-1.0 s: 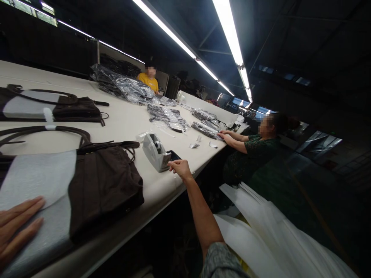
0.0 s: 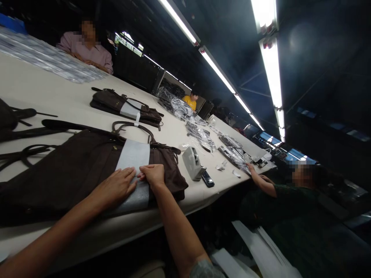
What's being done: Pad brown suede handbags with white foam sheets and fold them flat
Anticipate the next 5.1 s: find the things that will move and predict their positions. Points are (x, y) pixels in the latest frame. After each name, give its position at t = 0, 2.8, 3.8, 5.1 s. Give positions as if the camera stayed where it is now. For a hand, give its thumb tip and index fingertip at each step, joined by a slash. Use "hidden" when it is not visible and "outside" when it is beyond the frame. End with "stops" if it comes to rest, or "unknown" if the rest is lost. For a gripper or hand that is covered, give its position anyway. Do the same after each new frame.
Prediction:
brown suede handbag with white foam band: (110, 171) hidden (108, 175) (120, 173)
piece of clear tape: hidden (204, 175) (132, 179) (138, 178)
right hand: (139, 169)/(138, 170) (204, 177)/(204, 181) (131, 175)/(142, 167) (159, 174)/(163, 166)

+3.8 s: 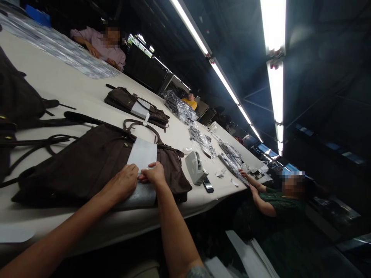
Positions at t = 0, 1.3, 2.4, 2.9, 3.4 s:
brown suede handbag with white foam band: (119, 170) (129, 169) hidden (127, 170) (120, 171)
piece of clear tape: hidden hidden (207, 173) (191, 176) (134, 169)
right hand: (138, 172)/(148, 166) (168, 174)/(171, 167) (207, 175)/(205, 179) (192, 175)/(188, 177) (137, 167)/(137, 163)

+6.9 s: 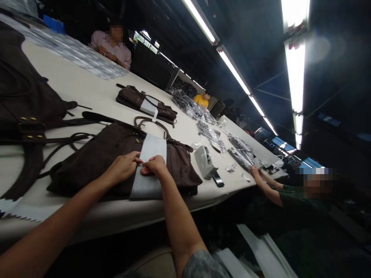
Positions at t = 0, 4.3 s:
brown suede handbag with white foam band: (133, 164) (145, 166)
left hand: (134, 163)/(141, 155) (135, 175)/(144, 164)
right hand: (141, 166)/(146, 162) (182, 187)/(184, 175)

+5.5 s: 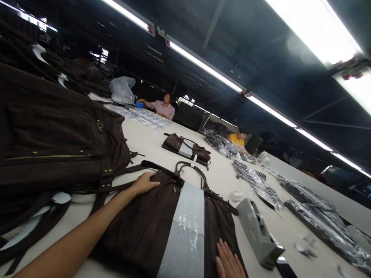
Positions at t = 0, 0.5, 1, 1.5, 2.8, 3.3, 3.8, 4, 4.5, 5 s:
brown suede handbag with white foam band: (174, 228) (173, 227) (186, 229) (179, 222) (168, 219) (170, 221) (174, 228) (169, 225) (169, 229) (163, 230)

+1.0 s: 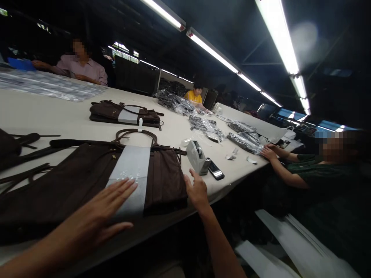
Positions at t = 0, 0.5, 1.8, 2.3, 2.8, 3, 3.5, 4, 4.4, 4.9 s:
brown suede handbag with white foam band: (116, 181) (117, 180) (87, 182) (95, 183) (97, 186) (97, 186) (99, 189) (93, 192) (95, 192) (92, 193)
left hand: (132, 230)/(143, 194) (126, 217)/(137, 191) unknown
right hand: (185, 176)/(188, 171) (173, 175)/(173, 175) (110, 178)/(116, 168) (140, 184)/(145, 174) (145, 178)/(148, 167) (162, 182)/(169, 170) (164, 185)/(170, 173) stops

